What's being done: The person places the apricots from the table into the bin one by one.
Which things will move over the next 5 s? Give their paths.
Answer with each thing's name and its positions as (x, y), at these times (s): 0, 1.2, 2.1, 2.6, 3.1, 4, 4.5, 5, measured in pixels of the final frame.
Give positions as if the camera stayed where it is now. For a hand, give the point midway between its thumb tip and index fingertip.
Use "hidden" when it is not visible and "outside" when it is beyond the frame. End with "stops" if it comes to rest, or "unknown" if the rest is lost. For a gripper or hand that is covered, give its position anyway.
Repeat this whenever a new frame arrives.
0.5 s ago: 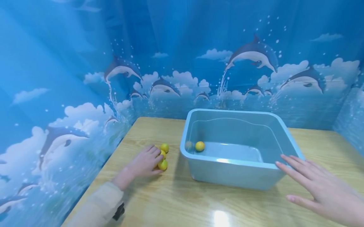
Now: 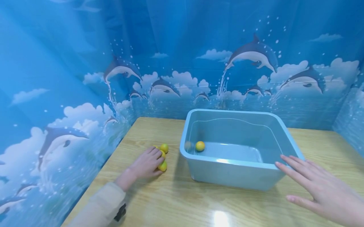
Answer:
yellow apricot: (163, 166) (166, 134) (183, 116) (194, 116) (198, 115) hidden hidden hidden
left hand: (162, 166) (165, 135) (183, 118) (192, 117) (197, 115) (180, 121) (167, 136) (165, 145)

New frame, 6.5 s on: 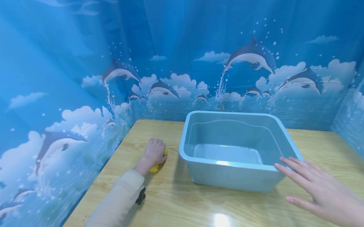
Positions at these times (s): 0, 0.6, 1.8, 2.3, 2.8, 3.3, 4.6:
greenish-yellow apricot: (166, 151) (166, 147) (168, 127) (182, 119) (196, 118) (199, 138) (200, 145)
left hand: (163, 153) (166, 147) (166, 126) (182, 120) (196, 119) (196, 115) (163, 136)

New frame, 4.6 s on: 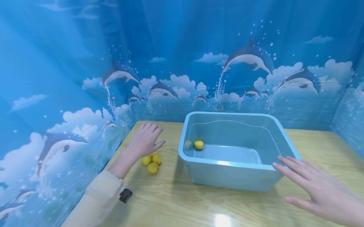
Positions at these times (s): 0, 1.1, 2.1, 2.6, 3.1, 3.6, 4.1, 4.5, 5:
yellow apricot: (153, 168) (153, 168) (153, 169) (153, 164) (156, 148) (162, 132) (167, 120) (172, 118) (180, 115)
left hand: (163, 136) (153, 165) (152, 170) (153, 165) (155, 150) (161, 133) (166, 121) (171, 120) (179, 117)

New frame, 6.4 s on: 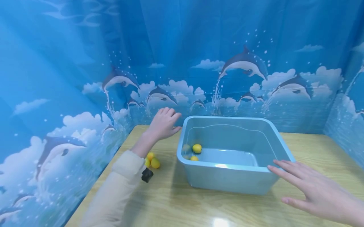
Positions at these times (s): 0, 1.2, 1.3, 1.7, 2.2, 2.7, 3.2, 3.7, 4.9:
yellow apricot: (155, 163) (155, 163) (155, 163) (155, 163) (155, 163) (157, 165) (158, 163) (161, 151) (180, 119)
left hand: (180, 122) (158, 155) (157, 158) (154, 163) (154, 164) (156, 165) (158, 164) (159, 153) (179, 120)

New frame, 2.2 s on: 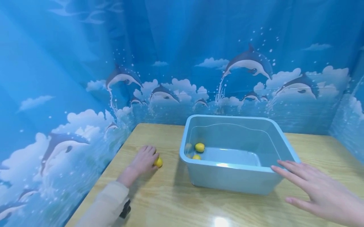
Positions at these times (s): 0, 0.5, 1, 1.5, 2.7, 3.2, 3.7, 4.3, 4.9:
yellow apricot: (158, 162) (160, 163) (161, 162) (163, 150) (182, 118) (193, 117) (198, 150) (199, 153) (199, 153)
left hand: (157, 163) (158, 163) (160, 162) (162, 152) (181, 119) (192, 117) (191, 117) (177, 122) (163, 134)

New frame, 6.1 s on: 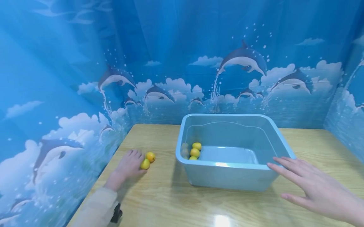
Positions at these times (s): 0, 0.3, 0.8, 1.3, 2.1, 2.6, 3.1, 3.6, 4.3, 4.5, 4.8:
yellow apricot: (144, 164) (145, 164) (147, 160) (153, 145) (175, 123) (184, 118) (204, 154) stops
left hand: (145, 164) (146, 165) (147, 161) (152, 147) (175, 125) (184, 120) (178, 121) (159, 137) (151, 156) (151, 159) (150, 160)

